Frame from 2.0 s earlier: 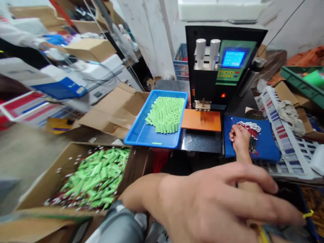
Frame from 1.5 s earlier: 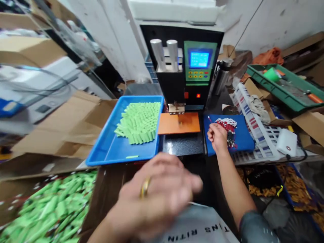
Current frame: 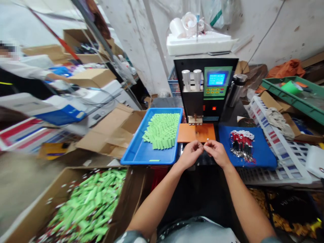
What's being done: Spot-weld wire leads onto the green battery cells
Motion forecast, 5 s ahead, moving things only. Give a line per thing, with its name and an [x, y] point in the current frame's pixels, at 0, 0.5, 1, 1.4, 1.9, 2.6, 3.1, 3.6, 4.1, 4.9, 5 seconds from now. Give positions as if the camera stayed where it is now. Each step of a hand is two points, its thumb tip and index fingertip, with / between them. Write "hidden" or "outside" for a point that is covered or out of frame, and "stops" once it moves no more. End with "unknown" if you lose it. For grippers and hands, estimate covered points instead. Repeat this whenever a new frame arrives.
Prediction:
green battery cell: hidden hidden hidden [146, 136] [196, 130] stops
red and black wire lead with white plug: [204, 143] [210, 145] [208, 146] [214, 150] [208, 134] [200, 128] stops
left hand: [206, 149]/[203, 151] [144, 137]/[143, 140] [146, 137]/[144, 138] [144, 136]/[143, 138] [198, 131]/[198, 131] stops
right hand: [204, 147]/[205, 149] [210, 143]/[211, 144] [209, 145]/[210, 146] [216, 145]/[216, 147] [210, 132]/[211, 134] [200, 127]/[199, 129] [198, 127]/[198, 128] stops

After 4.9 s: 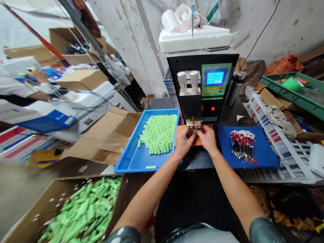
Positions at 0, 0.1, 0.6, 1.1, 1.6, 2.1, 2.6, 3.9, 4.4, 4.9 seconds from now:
green battery cell: [194, 131] [194, 132] [196, 136] [201, 140] [201, 140] [200, 143] [191, 136] [194, 131] stops
red and black wire lead with white plug: [197, 130] [197, 130] [201, 144] [202, 148] [205, 149] [202, 144] [200, 139] [197, 130] stops
left hand: [195, 134]/[196, 132] [196, 135]/[196, 132] [199, 139]/[199, 137] [201, 143]/[201, 139] [204, 143]/[200, 136] [200, 143]/[200, 139] [195, 139]/[195, 135] [195, 134]/[196, 132] stops
right hand: [196, 130]/[196, 129] [196, 130]/[196, 129] [203, 144]/[203, 145] [201, 152]/[201, 157] [206, 149]/[207, 153] [202, 140]/[203, 143] [205, 137]/[207, 140] [196, 129]/[197, 132] stops

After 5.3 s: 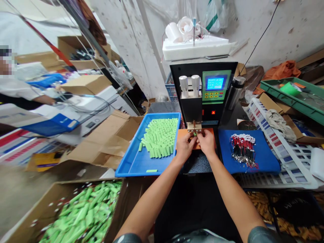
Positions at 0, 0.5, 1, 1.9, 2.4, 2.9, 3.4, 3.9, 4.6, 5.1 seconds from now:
red and black wire lead with white plug: [197, 133] [198, 133] [198, 133] [201, 140] hidden hidden hidden hidden hidden hidden
red and black wire lead with white plug: hidden hidden hidden hidden hidden hidden [238, 138] [211, 149] [198, 159] [193, 161]
right hand: [197, 132]/[198, 134] [197, 132]/[198, 135] [197, 132]/[198, 135] [209, 142]/[209, 144] [241, 136]/[238, 136] [237, 134]/[236, 136] [240, 134]/[239, 134] [217, 149]/[216, 149] [200, 158]/[201, 156] [194, 160]/[195, 159]

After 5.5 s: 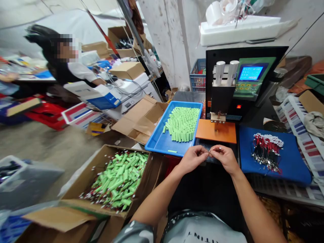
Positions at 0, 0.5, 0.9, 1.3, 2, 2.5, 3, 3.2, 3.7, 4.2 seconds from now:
green battery cell: hidden hidden hidden [172, 131] [216, 127] stops
red and black wire lead with white plug: [209, 153] [218, 148] [217, 150] [225, 146] [222, 127] stops
left hand: [210, 154]/[208, 157] [181, 137]/[181, 138] [175, 138]/[170, 137] [178, 132]/[175, 129] [219, 131]/[219, 127] stops
right hand: [210, 152]/[210, 153] [219, 146]/[218, 147] [218, 148]/[218, 148] [227, 144]/[226, 145] [222, 124]/[222, 128] stops

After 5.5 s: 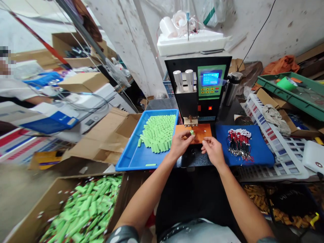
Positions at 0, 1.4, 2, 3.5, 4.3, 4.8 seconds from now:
green battery cell: [192, 133] [193, 132] [192, 130] [192, 130] [190, 138] [158, 166]
red and black wire lead with white plug: [198, 140] [198, 134] [195, 129] [195, 129] [194, 137] [167, 162]
left hand: [195, 135]/[194, 136] [195, 135]/[196, 134] [193, 133]/[195, 131] [193, 133]/[194, 132] [192, 142]/[190, 144] [161, 169]/[160, 164]
right hand: [202, 141]/[203, 139] [200, 132]/[200, 133] [194, 127]/[195, 130] [193, 126]/[193, 129] [237, 131]/[235, 131] [235, 130]/[232, 130]

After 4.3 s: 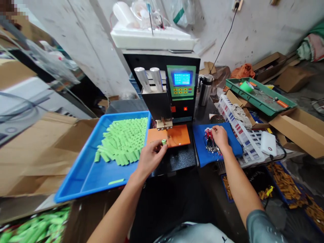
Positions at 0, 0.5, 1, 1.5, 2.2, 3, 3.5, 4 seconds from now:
green battery cell: [164, 142] [125, 182] hidden hidden hidden hidden hidden hidden
red and black wire lead with white plug: [169, 140] [137, 174] hidden hidden hidden hidden hidden hidden
red and black wire lead with white plug: hidden hidden [214, 127] [192, 139] [168, 151] [169, 161] [174, 163] [176, 162]
left hand: [167, 146]/[165, 148] [129, 184]/[128, 179] unknown
right hand: [212, 130]/[210, 129] [210, 128]/[208, 128] [215, 125]/[213, 124] [193, 138]/[189, 137] [175, 150]/[178, 141] [168, 159]/[170, 160] [173, 159]/[175, 162] [175, 158]/[177, 161]

